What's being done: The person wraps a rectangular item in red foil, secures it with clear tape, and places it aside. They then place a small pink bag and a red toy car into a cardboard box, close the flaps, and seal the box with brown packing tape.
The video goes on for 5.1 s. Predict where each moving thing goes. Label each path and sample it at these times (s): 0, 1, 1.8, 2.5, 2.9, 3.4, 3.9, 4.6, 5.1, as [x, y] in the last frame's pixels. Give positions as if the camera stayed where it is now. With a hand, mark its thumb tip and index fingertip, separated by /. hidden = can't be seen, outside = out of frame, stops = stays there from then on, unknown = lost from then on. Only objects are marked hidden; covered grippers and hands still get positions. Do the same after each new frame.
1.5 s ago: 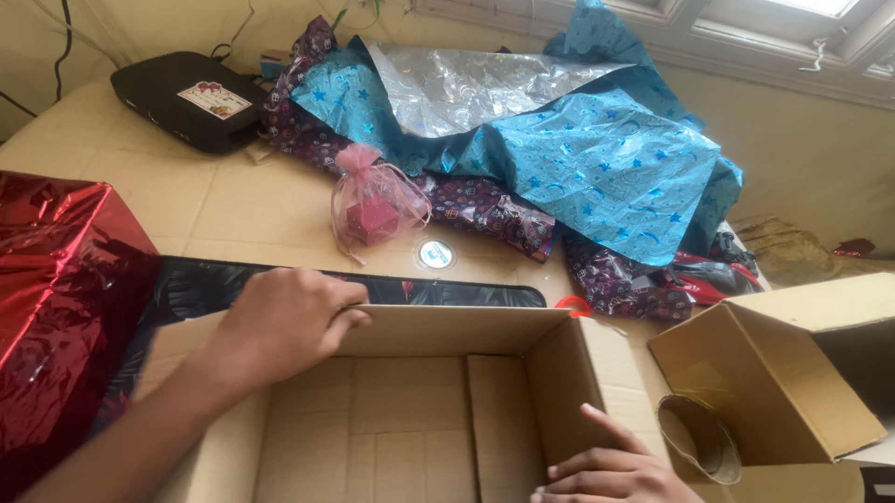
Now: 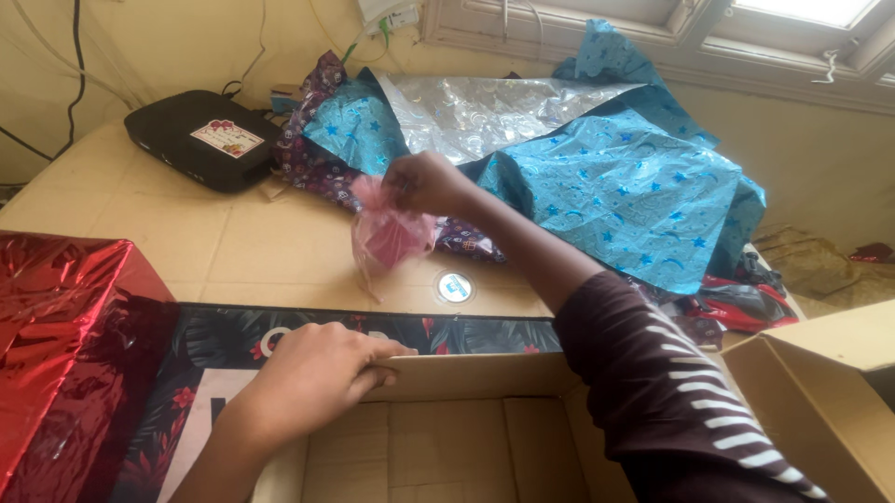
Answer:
brown cardboard box: [447, 436] [452, 471] [452, 484] [509, 462] [487, 433] [507, 430] [522, 427] [505, 430] [470, 464]
small pink mesh bag: [390, 231] [430, 502] outside [400, 465] hidden hidden hidden [372, 470] [372, 470]
red toy car: [738, 302] [738, 302] [738, 302] [738, 302] [756, 302] [777, 302] [746, 303] [768, 268] [689, 413]
left hand: [387, 376]/[406, 348] [375, 372]/[406, 332] [368, 341]/[390, 313] [365, 376]/[387, 348] [367, 378]/[388, 351] [363, 374]/[389, 351] [357, 379]/[391, 355] [353, 384]/[390, 355] [347, 389]/[394, 361]
right hand: [397, 198]/[390, 190] [474, 417]/[437, 421] [368, 490]/[347, 455] [414, 487]/[366, 438] [776, 292]/[746, 260] [712, 284]/[726, 280] [690, 278]/[693, 270] [809, 278]/[805, 268] outside/[864, 429]

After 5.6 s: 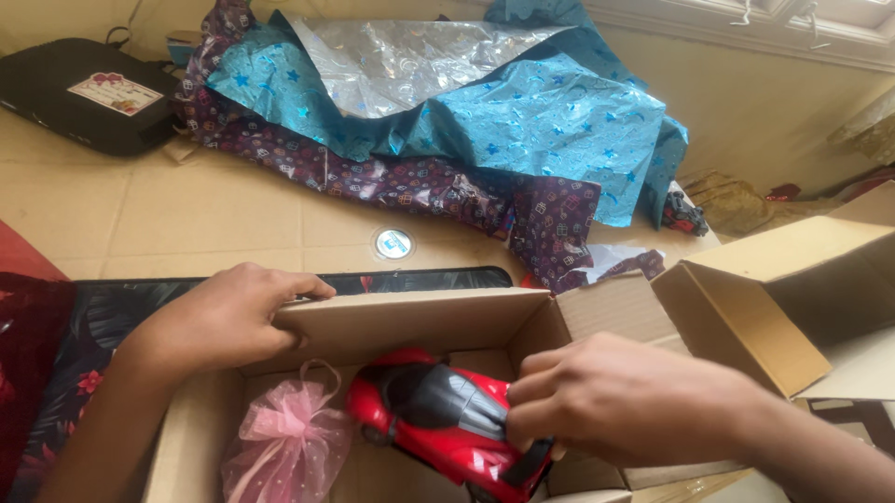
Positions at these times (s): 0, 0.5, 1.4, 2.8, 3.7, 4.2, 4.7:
brown cardboard box: [406, 398] [400, 398] [402, 345] [388, 356] [390, 334] [390, 344] [390, 343]
red toy car: [445, 419] [418, 416] [411, 360] [411, 360] [411, 360] [411, 360] hidden
left hand: [295, 341]/[324, 292] [299, 344]/[323, 272] [218, 276]/[134, 189] outside/[220, 447] [225, 406]/[187, 238] [227, 407]/[165, 245] [234, 387]/[255, 342]
right hand: [551, 464]/[528, 446] [514, 446]/[516, 443] [671, 325]/[678, 263] [582, 408]/[563, 367] [534, 333]/[542, 205] [542, 334]/[531, 226] [532, 329]/[529, 284]

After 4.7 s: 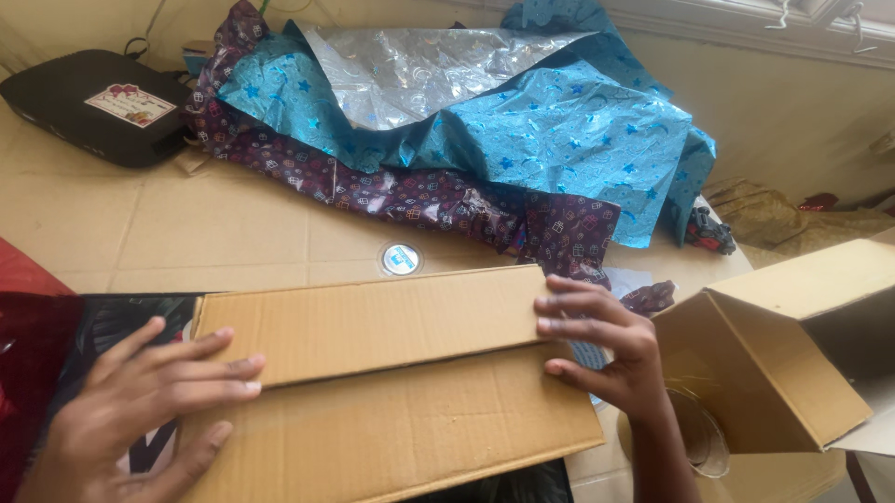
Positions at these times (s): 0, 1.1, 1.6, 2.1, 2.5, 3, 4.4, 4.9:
brown cardboard box: [392, 380] [374, 384] [363, 366] [415, 356] [392, 356] [367, 387] stops
brown packing tape roll: [692, 433] [692, 433] [692, 433] [712, 439] [745, 426] [548, 334] [476, 370] [479, 371]
left hand: [227, 426]/[250, 382] outside/[384, 363] [419, 472]/[376, 351] [464, 458]/[441, 321] [468, 413]/[455, 323] [516, 406]/[451, 250] [398, 339]/[410, 302] [393, 330]/[406, 298]
right hand: [543, 370]/[540, 320] [485, 416]/[503, 345] [703, 412]/[691, 376] [674, 469]/[687, 446] [739, 475]/[749, 453] [562, 296]/[536, 260] [486, 332]/[443, 303] [497, 349]/[450, 312]

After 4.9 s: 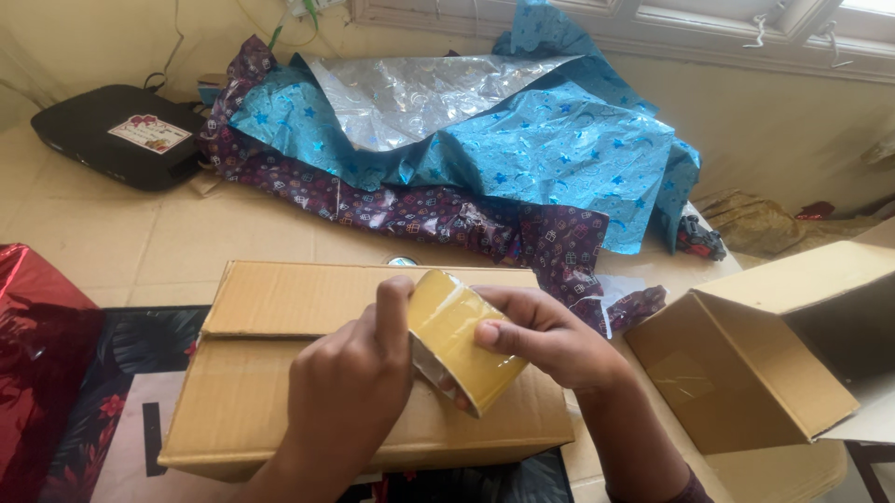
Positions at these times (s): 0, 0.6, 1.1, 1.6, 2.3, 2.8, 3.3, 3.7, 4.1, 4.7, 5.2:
brown packing tape roll: [459, 342] [468, 349] [437, 348] [443, 352] [438, 364] [434, 356] [431, 352] [435, 357] [435, 361] [433, 364] [441, 373]
left hand: [387, 318]/[397, 288] [394, 334]/[415, 287] [417, 321]/[435, 276] [415, 317]/[434, 280] [425, 324]/[445, 293] [404, 313]/[423, 275] [398, 308]/[417, 271] [391, 312]/[410, 271] [392, 317]/[411, 276] [400, 322]/[420, 281] [403, 326]/[424, 284]
right hand: [479, 331]/[440, 303] [523, 350]/[472, 315] [490, 367]/[437, 316] [514, 363]/[436, 320] [484, 385]/[437, 318] [479, 391]/[475, 328] [481, 396]/[478, 350] [432, 405]/[458, 367] [441, 403]/[470, 396] [476, 380]/[476, 374] [495, 408]/[497, 363]

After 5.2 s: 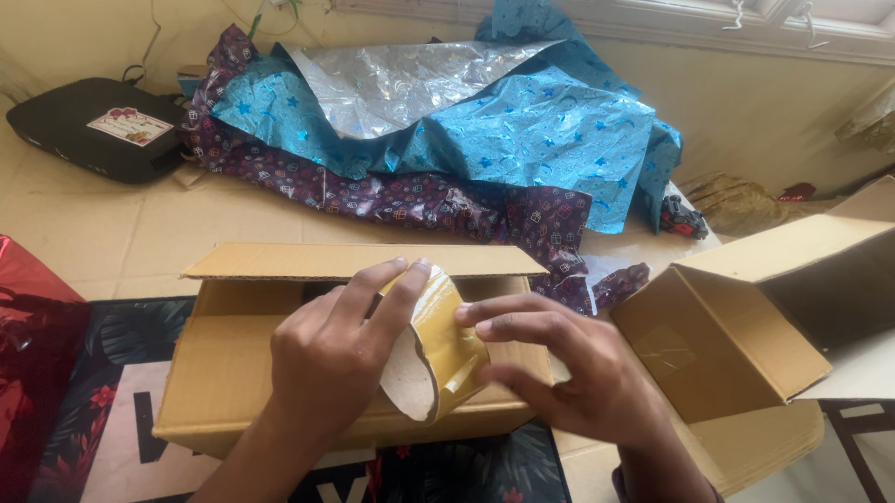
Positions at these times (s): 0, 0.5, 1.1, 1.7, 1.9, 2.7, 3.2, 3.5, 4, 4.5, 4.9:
brown packing tape roll: [431, 342] [432, 345] [437, 347] [434, 344] [442, 338] [403, 327] [324, 267] [260, 300] [101, 302] [390, 228] [523, 216]
left hand: [393, 301]/[413, 258] [396, 302]/[418, 262] [398, 303]/[416, 263] [397, 303]/[416, 262] [388, 301]/[410, 260] [332, 317]/[357, 256] [280, 287]/[310, 190] [267, 255]/[293, 216] [145, 309]/[183, 273] [342, 205]/[401, 118] [494, 177]/[497, 209]
right hand: [484, 377]/[485, 332] [484, 352]/[513, 316] [510, 370]/[522, 338] [486, 360]/[480, 349] [504, 363]/[494, 343] [528, 405]/[516, 390] [431, 144]/[413, 159] [314, 171]/[304, 157] [256, 216]/[262, 219] [533, 163]/[518, 163] [668, 194]/[642, 187]

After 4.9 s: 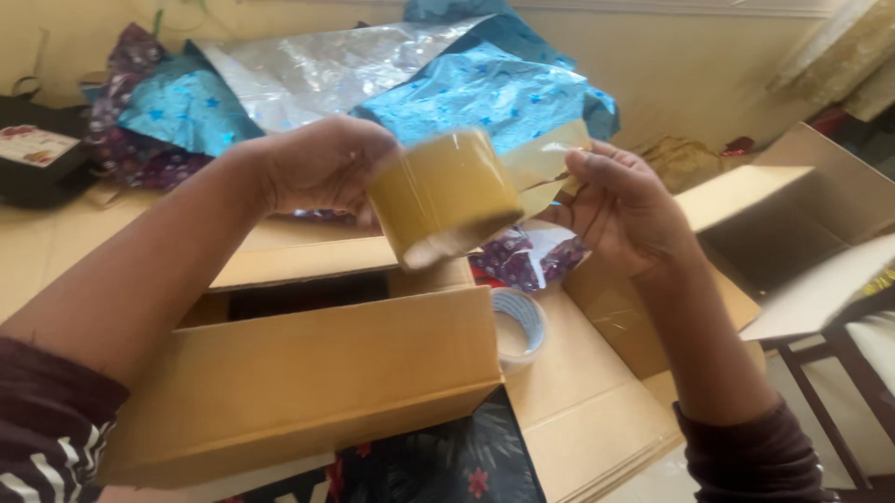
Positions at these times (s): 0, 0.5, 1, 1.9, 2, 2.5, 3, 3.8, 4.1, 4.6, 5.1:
brown cardboard box: [308, 356] [308, 356] [308, 356] [308, 356] [308, 356] [308, 356] [308, 356] [308, 356] [303, 339] [294, 347] [290, 351]
brown packing tape roll: [445, 198] [454, 222] [471, 283] [406, 256] [403, 258] [410, 263] [402, 264] [406, 261] [411, 263] [404, 266] [313, 285]
left hand: [407, 163]/[419, 195] [436, 135]/[491, 208] [430, 342]/[482, 268] [384, 223]/[379, 257] [389, 223]/[381, 255] [397, 238]/[414, 244] [406, 252]/[417, 246] [402, 259]/[422, 246] [405, 257]/[420, 255] [385, 254]/[400, 268] [335, 286]/[320, 265]
right hand: [582, 158]/[559, 154] [589, 216]/[558, 210] [587, 240]/[557, 227] [544, 267]/[549, 269] [559, 266]/[562, 268] [544, 277]/[535, 275] [485, 295]/[498, 298] [486, 283]/[482, 276] [525, 335]/[477, 280] [410, 383]/[475, 247] [408, 375]/[434, 267]

